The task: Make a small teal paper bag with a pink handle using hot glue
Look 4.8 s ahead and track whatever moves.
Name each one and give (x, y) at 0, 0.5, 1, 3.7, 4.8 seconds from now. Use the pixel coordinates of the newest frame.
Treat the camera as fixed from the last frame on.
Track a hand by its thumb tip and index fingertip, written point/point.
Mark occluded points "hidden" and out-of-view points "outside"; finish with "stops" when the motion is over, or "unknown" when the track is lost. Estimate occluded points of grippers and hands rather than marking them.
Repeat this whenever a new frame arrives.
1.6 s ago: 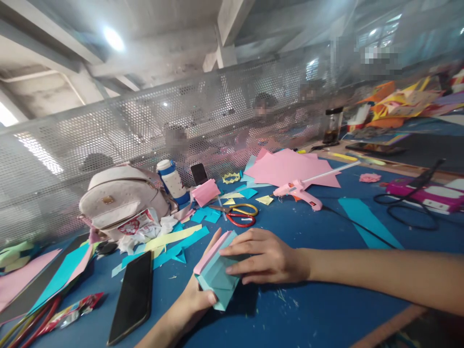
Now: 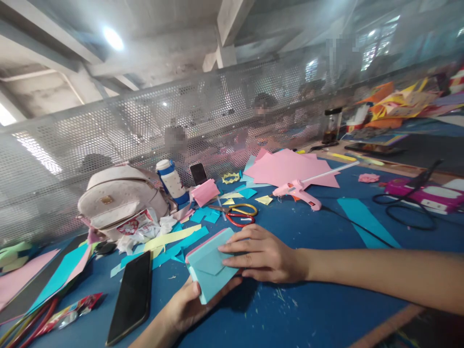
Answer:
teal folded paper bag: (213, 266) (228, 260) (226, 242) (250, 246) (248, 258)
pink paper strip: (183, 213) (183, 213) (183, 213) (186, 214) (166, 190)
left hand: (196, 278)/(219, 243) (208, 274)/(226, 252) (215, 253)/(225, 246) (189, 204)/(187, 202) (156, 172)/(156, 177)
right hand: (247, 277)/(226, 263) (248, 253)/(227, 238) (240, 229)/(238, 229) (258, 231)/(254, 238) (268, 269)/(248, 242)

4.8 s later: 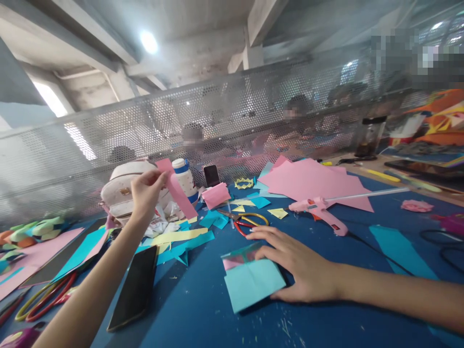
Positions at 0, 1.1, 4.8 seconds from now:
teal folded paper bag: (252, 278) (248, 213) (248, 213)
pink paper strip: (178, 190) (260, 282) (236, 226)
left hand: (169, 173)/(170, 177) (234, 267)/(230, 252) unknown
right hand: (275, 296)/(255, 260) (259, 277)/(267, 283) (273, 271)/(254, 266)

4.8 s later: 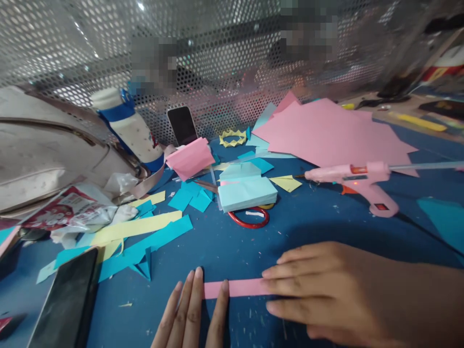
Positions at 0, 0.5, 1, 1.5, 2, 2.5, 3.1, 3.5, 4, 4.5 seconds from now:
pink paper strip: (243, 288) (248, 293) (264, 291) (274, 303) (249, 321) (233, 346) (259, 321) outside outside outside
right hand: (312, 327)/(267, 303) outside/(254, 279) outside/(320, 272) (306, 314)/(307, 294) (279, 324)/(270, 305) (257, 341)/(252, 331) (291, 300)/(301, 304) outside/(403, 316) outside outside

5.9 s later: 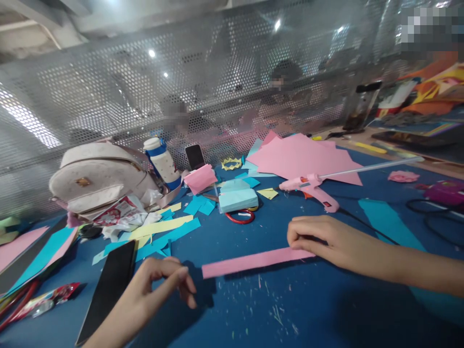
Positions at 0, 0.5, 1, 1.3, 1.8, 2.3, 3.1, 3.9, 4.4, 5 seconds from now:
pink paper strip: (257, 260) (254, 256) (242, 266) (245, 274) (244, 277) (238, 282) (238, 260) (260, 291) (262, 290) (268, 307)
left hand: (192, 269)/(196, 296) (244, 266)/(254, 289) (242, 264)/(251, 287) (236, 280)/(244, 313) (223, 296)/(228, 328) (225, 291)/(232, 327) (228, 283)/(240, 287) (247, 243)/(249, 248) (246, 245)/(251, 247) (246, 250)/(251, 249)
right hand: (290, 240)/(303, 253) (261, 240)/(267, 247) (238, 257)/(243, 261) (248, 258)/(253, 263) (259, 269)/(251, 257) (245, 271)/(253, 273) (256, 237)/(257, 239) (235, 232)/(235, 227) (239, 227)/(237, 226) (241, 232)/(236, 225)

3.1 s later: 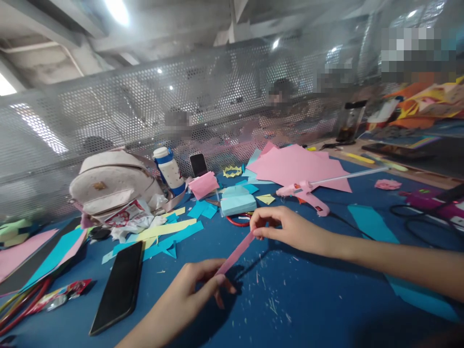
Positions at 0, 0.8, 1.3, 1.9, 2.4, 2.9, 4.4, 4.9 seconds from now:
pink paper strip: (238, 252) (257, 280) (259, 281) (264, 296) (265, 297) (264, 298) (249, 291) (260, 285)
left hand: (229, 270)/(240, 276) (245, 239)/(248, 245) (245, 241)/(250, 245) (245, 246)/(250, 247) (246, 247)/(251, 248) (245, 248)/(250, 248) (242, 243)/(239, 258) (246, 247)/(237, 251)
right hand: (253, 232)/(254, 235) (236, 230)/(235, 227) (239, 227)/(237, 226) (241, 231)/(236, 225) (241, 230)/(238, 227) (240, 230)/(236, 226) (238, 246)/(247, 252) (236, 239)/(245, 246)

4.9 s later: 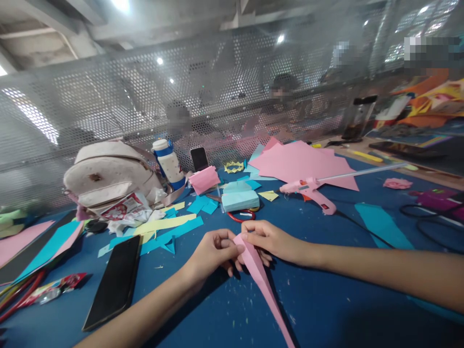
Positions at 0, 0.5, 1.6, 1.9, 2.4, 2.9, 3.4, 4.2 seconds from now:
pink paper strip: (264, 285) (272, 291) (262, 288) (263, 289) (259, 287) (257, 285) (254, 282) (255, 275)

